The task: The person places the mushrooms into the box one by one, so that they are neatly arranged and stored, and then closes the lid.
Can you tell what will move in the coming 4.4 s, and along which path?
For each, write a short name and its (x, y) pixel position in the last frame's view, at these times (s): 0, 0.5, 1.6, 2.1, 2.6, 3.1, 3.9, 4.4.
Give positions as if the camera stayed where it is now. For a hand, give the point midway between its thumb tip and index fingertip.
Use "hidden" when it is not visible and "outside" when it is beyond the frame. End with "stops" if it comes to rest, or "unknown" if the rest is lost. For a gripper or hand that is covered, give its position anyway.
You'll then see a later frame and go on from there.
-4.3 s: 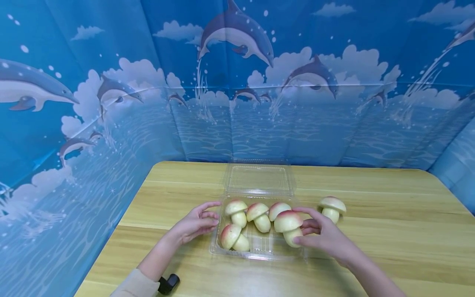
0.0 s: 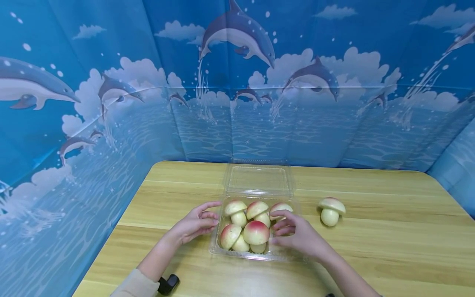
right hand: (278, 228) (289, 222) (333, 215) (348, 216) (350, 216) (346, 212) (337, 206) (335, 206)

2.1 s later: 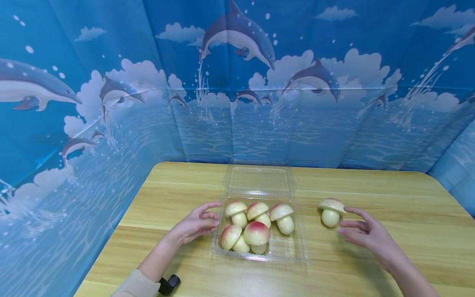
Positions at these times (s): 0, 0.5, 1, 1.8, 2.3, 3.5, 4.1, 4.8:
red-capped toy mushroom: (331, 212) (331, 212) (331, 211) (327, 209) (325, 208) (317, 208) (314, 209) (304, 214)
right hand: (348, 217) (350, 217) (346, 213) (338, 207) (336, 207) (328, 205) (325, 206) (316, 212)

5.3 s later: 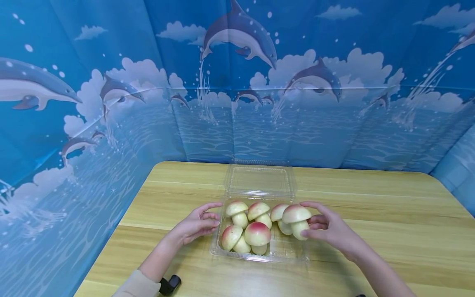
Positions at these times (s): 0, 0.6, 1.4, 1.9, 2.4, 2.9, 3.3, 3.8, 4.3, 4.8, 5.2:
red-capped toy mushroom: (298, 220) (289, 229) (286, 235) (286, 238) (285, 240) (281, 243) stops
right hand: (309, 218) (299, 227) (292, 234) (294, 235) (292, 236) (291, 239) (296, 231) (304, 224) (310, 216) (311, 209) (311, 204)

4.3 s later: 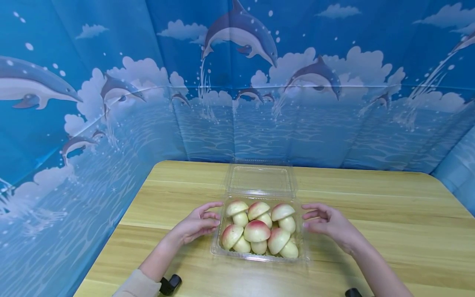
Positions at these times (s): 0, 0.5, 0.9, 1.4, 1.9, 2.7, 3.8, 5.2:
clear plastic box's hinged lid: (260, 179) (260, 179) (260, 179) (260, 179) (260, 179) (261, 177) (262, 164) (261, 198)
right hand: (311, 215) (312, 209) (312, 203) (310, 199) (308, 198) (306, 197) (306, 199) (309, 204)

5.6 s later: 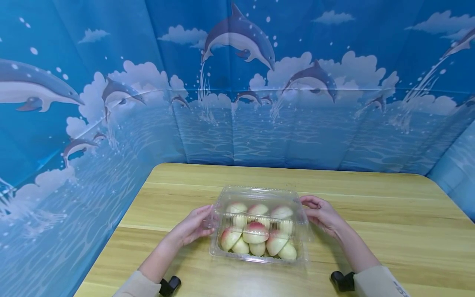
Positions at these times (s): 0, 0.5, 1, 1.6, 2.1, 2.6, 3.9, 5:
clear plastic box's hinged lid: (260, 213) (260, 214) (260, 215) (259, 224) (259, 225) (259, 226) (261, 222) (262, 223)
left hand: (224, 207) (222, 204) (224, 206) (225, 212) (225, 213) (225, 213) (225, 225) (226, 226)
right hand: (308, 207) (307, 206) (306, 206) (308, 206) (307, 208) (306, 212) (314, 233) (312, 233)

